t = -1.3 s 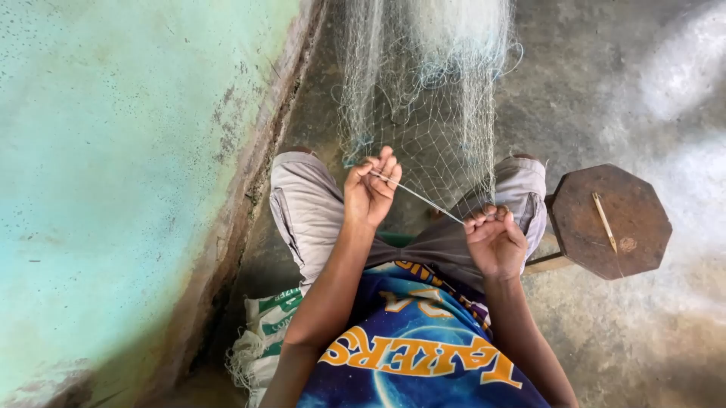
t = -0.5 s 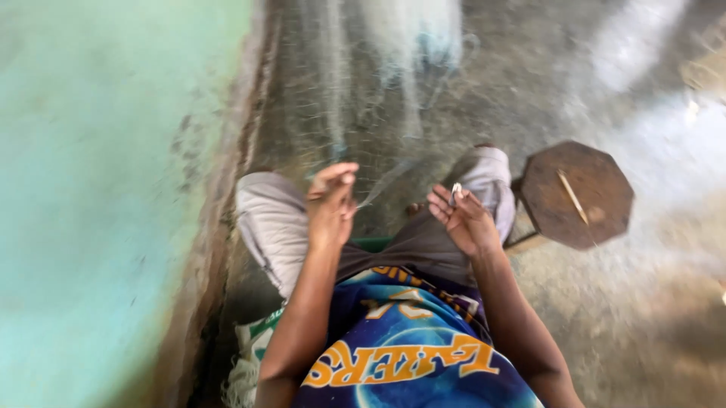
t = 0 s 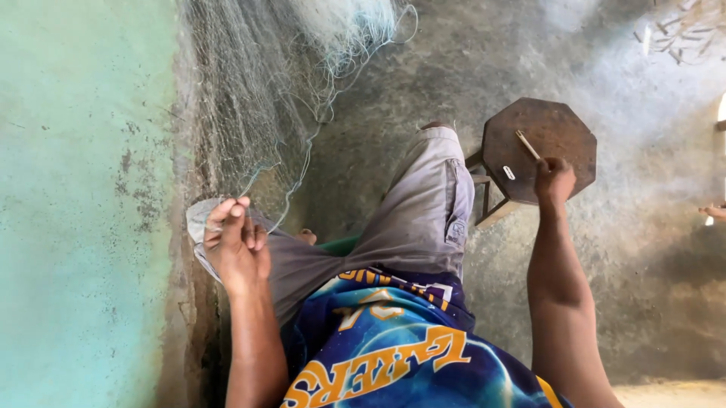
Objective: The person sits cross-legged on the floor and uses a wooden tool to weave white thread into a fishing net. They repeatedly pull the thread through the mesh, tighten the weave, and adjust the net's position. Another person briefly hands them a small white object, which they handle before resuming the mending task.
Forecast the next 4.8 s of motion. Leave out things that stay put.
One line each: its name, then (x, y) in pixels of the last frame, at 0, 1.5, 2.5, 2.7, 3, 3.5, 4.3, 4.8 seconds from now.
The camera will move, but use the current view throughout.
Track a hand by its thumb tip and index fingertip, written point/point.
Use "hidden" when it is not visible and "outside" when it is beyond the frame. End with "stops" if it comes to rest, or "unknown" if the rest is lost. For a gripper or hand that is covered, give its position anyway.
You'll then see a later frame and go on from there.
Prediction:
white fishing net: (272, 79) (213, 71) (217, 67) (221, 72) (218, 77) (190, 84) (185, 78) (191, 85)
wooden netting needle: (532, 151) (254, 217) (199, 204) (193, 193) (242, 175) (229, 249) (235, 258) (237, 259)
left hand: (237, 209)/(230, 203) (240, 220)/(237, 218) (254, 213)/(249, 209) (257, 214)/(254, 209) (255, 216)/(251, 210) (251, 215)/(249, 207) (249, 218)/(248, 208) (256, 215)/(256, 204)
right hand: (536, 158)/(543, 159) (273, 206)/(272, 199) (236, 166)/(233, 157) (235, 150)/(232, 143) (276, 151)/(264, 149) (250, 218)/(238, 227) (242, 226)/(240, 235) (243, 235)/(237, 236)

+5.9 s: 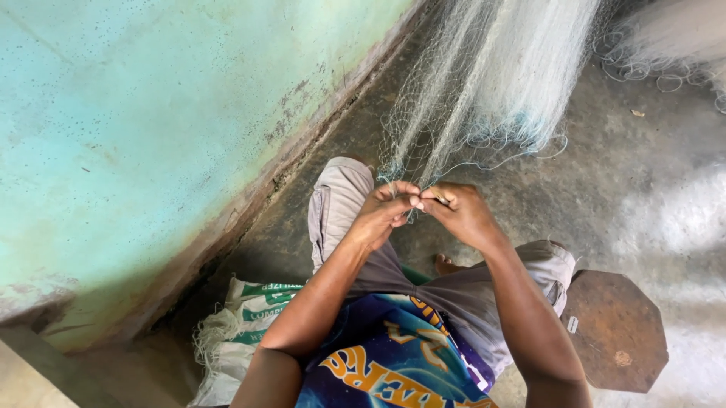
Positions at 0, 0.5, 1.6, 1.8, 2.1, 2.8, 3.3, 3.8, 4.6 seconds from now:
white fishing net: (476, 85) (477, 87) (477, 96) (476, 96) (476, 94) (471, 97) (468, 100) (465, 102) (465, 96)
wooden netting needle: (444, 202) (452, 203) (415, 250) (415, 250) (436, 218) (455, 220) (477, 207) (477, 242) (474, 244)
left hand: (419, 198)/(419, 188) (421, 195)/(416, 191) (412, 196)/(416, 191) (411, 195)/(416, 191) (410, 196)/(412, 192) (412, 194)/(410, 194) (414, 197)/(409, 196) (421, 202)/(415, 196) (419, 204)/(400, 202)
right hand: (421, 205)/(421, 203) (421, 206)/(421, 207) (418, 229)/(402, 227) (417, 224)/(402, 223) (441, 204)/(431, 198) (466, 217)/(462, 212) (469, 209)/(467, 206) (460, 236)/(450, 237) (462, 234)/(453, 235)

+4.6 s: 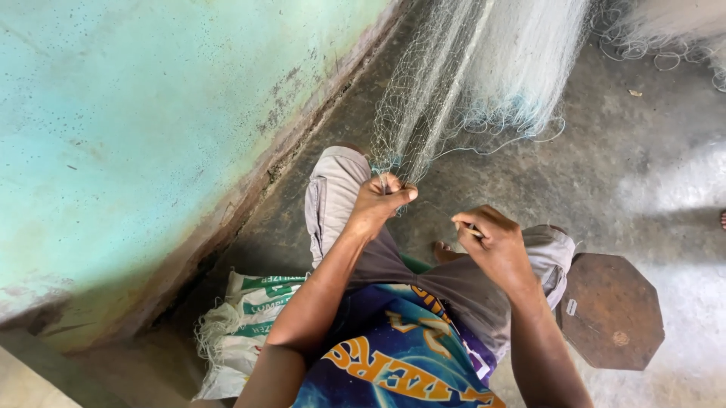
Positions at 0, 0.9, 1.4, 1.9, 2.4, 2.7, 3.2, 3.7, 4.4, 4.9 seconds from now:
white fishing net: (463, 79) (468, 78) (468, 83) (472, 80) (466, 88) (466, 88) (476, 85) (467, 92) (479, 93) (483, 93)
wooden netting needle: (474, 232) (309, 170) (440, 194) (427, 190) (496, 169) (441, 195) (431, 191) (481, 247) (458, 302) (455, 298)
left hand: (418, 193)/(398, 191) (400, 196)/(393, 198) (421, 188)/(401, 190) (424, 192)/(406, 192) (419, 188)/(401, 189) (421, 190)/(404, 189) (433, 197)/(415, 196) (425, 191)/(406, 193) (437, 191)/(414, 194) (444, 188)/(421, 188)
right hand: (462, 222)/(453, 223) (332, 184)/(318, 183) (442, 191)/(441, 189) (430, 186)/(441, 172) (496, 177)/(492, 173) (444, 196)/(441, 189) (430, 192)/(439, 171) (491, 251)/(475, 245) (447, 300)/(432, 300) (462, 295)/(439, 299)

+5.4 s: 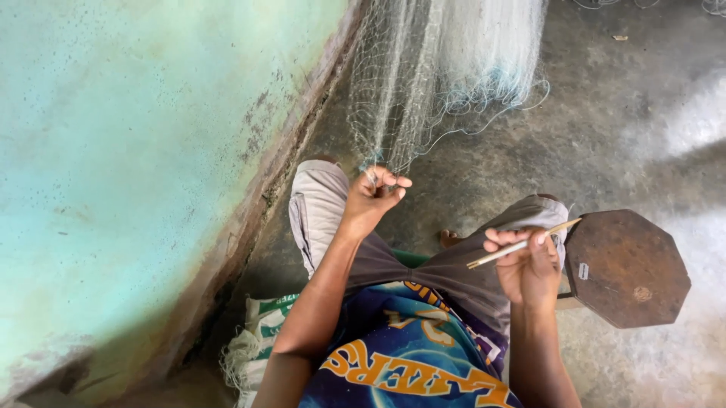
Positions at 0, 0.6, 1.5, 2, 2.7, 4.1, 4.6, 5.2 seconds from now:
white fishing net: (429, 70) (481, 85) (453, 57) (444, 61) (436, 71) (426, 79) (428, 83) (438, 89)
wooden netting needle: (524, 244) (401, 228) (401, 228) hidden hidden hidden hidden hidden
small silvery-white clipper: (583, 271) (594, 271) (611, 271) (497, 177) (425, 176) (417, 173) (413, 177) (628, 264)
left hand: (409, 191)/(395, 182) (407, 174)/(388, 171) (399, 174)/(389, 172) (409, 176)/(399, 172) (416, 179)/(404, 174) (412, 182)/(403, 178) (409, 188)/(400, 183) (376, 178)/(367, 172)
right hand: (539, 236)/(521, 237) (596, 229)/(588, 228) (614, 274)/(622, 273) (502, 180)/(506, 172) (429, 182)/(433, 171) (422, 173)/(420, 171) (419, 180)/(416, 181) (630, 259)/(629, 261)

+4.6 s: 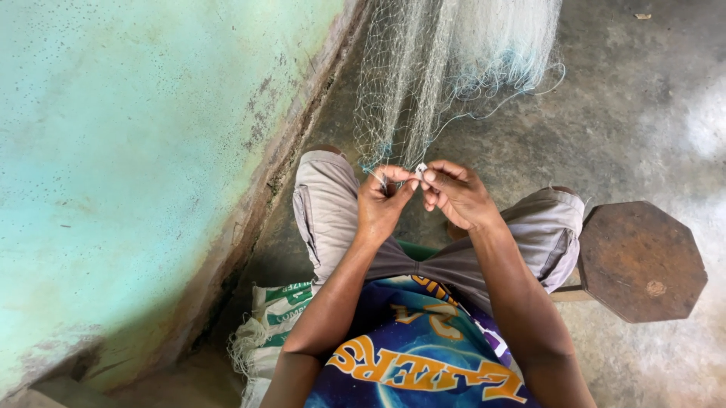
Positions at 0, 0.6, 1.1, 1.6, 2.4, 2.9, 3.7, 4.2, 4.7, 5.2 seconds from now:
white fishing net: (438, 70) (449, 76) (459, 86) (450, 56) (431, 43) (415, 29) (402, 52) stops
wooden netting needle: hidden hidden hidden hidden (492, 146) (496, 151) (407, 165) (390, 134) (394, 149) (381, 213)
small silvery-white clipper: (421, 171) (643, 258) (628, 270) (615, 281) stops
left hand: (417, 182)/(407, 176) (382, 171)/(373, 165) (388, 177)/(388, 166) (365, 180)/(363, 170) (353, 168)/(351, 160) (323, 164)/(321, 168) (338, 178)/(333, 180) (354, 194)/(349, 195) (365, 188)/(362, 185) (363, 175)/(359, 173)
right hand: (427, 174)/(423, 174) (644, 254)/(642, 256) (629, 235)/(619, 235) (407, 220)/(401, 228) (499, 166)/(486, 155) (501, 167)/(484, 159) (393, 168)/(382, 163) (368, 172)/(373, 161) (380, 184)/(378, 178) (362, 227)/(351, 219)

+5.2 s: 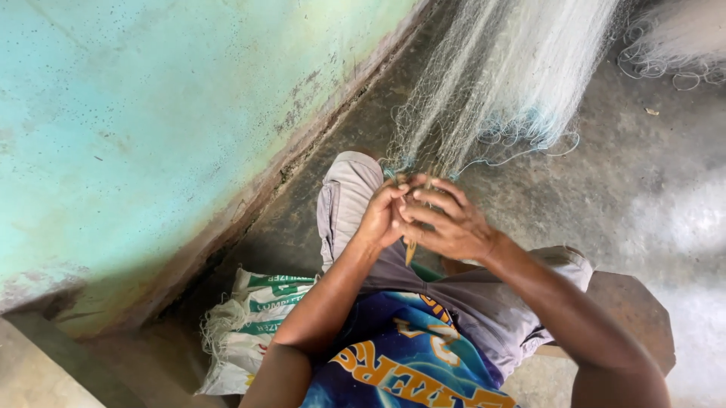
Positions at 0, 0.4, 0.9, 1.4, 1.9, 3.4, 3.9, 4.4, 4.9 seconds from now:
white fishing net: (485, 82) (482, 89) (478, 95) (472, 98) (486, 91) (495, 87) (506, 104) (516, 116) (518, 121)
wooden netting needle: (416, 227) (434, 258) (505, 233) (479, 192) hidden (450, 211) (465, 273) (535, 282) (457, 311)
left hand: (409, 186)/(406, 184) (418, 194)/(411, 195) (408, 197)/(394, 201) (415, 202)/(393, 202) (415, 197)/(394, 203) (441, 202)/(424, 203) (455, 210)/(437, 213) (467, 222)/(447, 222) (463, 235)/(442, 234)
right hand: (404, 234)/(397, 224) (431, 278)/(421, 270) (510, 230)/(488, 224) (476, 178)/(457, 185) (401, 158)/(393, 156) (433, 198)/(431, 189) (466, 311)/(460, 290) (531, 339)/(527, 324) (473, 283)/(454, 274)

